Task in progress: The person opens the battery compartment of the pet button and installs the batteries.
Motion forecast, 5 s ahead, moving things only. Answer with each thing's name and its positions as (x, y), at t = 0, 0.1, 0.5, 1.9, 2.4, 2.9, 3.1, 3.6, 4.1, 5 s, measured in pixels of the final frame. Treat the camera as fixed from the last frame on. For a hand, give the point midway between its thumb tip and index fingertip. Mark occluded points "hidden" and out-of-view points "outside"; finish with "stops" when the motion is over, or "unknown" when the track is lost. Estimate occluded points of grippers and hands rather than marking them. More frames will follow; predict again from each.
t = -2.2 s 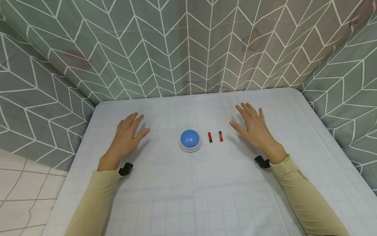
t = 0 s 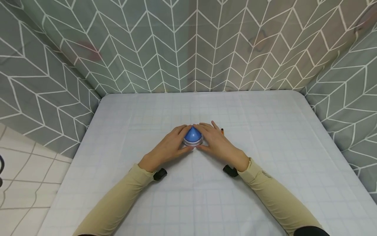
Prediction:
right hand: (194, 137) (195, 137) (196, 137) (198, 137) (196, 137) (195, 138) (193, 138) (192, 139) (190, 142) (189, 146)

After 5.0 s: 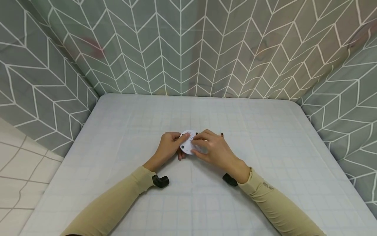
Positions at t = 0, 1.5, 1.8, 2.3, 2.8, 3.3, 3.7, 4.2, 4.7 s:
white battery cover: (190, 147) (190, 149) (190, 149) (191, 149) (192, 148) (194, 150) (197, 151) (204, 143) (215, 135)
right hand: (191, 148) (196, 152) (196, 152) (194, 149) (192, 152) (192, 154) (192, 155) (201, 145) (213, 137)

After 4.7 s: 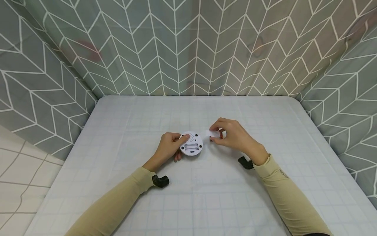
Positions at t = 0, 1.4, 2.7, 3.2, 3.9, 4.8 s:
white battery cover: (213, 134) (230, 128) (227, 130) stops
red and black battery: (221, 135) (221, 135) (221, 137) (215, 135) (203, 143) (196, 146)
right hand: (211, 136) (229, 129) (223, 138) (216, 137) (206, 145) (200, 149)

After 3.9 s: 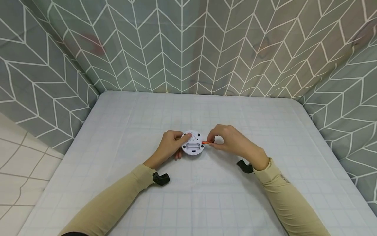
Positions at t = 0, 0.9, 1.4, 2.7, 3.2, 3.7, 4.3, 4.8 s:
red and black battery: (207, 142) (200, 145) (198, 145) (191, 144) (190, 142) (190, 144) (190, 146) (188, 147)
right hand: (209, 145) (202, 148) (200, 148) (194, 147) (192, 144) stops

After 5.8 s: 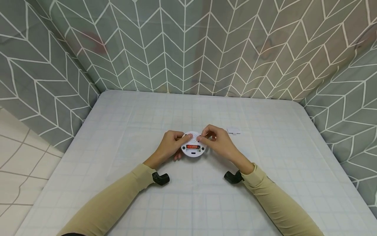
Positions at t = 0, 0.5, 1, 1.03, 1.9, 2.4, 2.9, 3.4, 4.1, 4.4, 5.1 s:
red and black battery: hidden (214, 138) (213, 135) (214, 135) (213, 135) (209, 134) (202, 140) (191, 150) stops
right hand: (200, 138) (208, 129) (209, 135) (210, 136) (212, 137) (207, 136) (199, 142) (195, 151) (195, 152) (195, 152) (192, 152)

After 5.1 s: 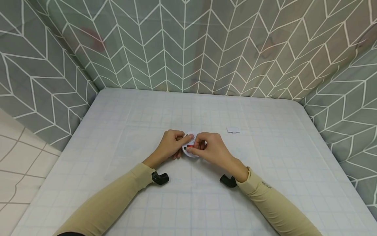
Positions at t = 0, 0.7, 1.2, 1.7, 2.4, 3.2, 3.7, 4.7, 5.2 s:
white battery cover: (234, 130) (234, 130) (234, 130) (234, 130) (234, 130) (231, 129) (233, 133) (211, 139) (203, 144)
right hand: (191, 151) (189, 143) (189, 144) (189, 144) (204, 131) (229, 130) (231, 134) (205, 140) (196, 144)

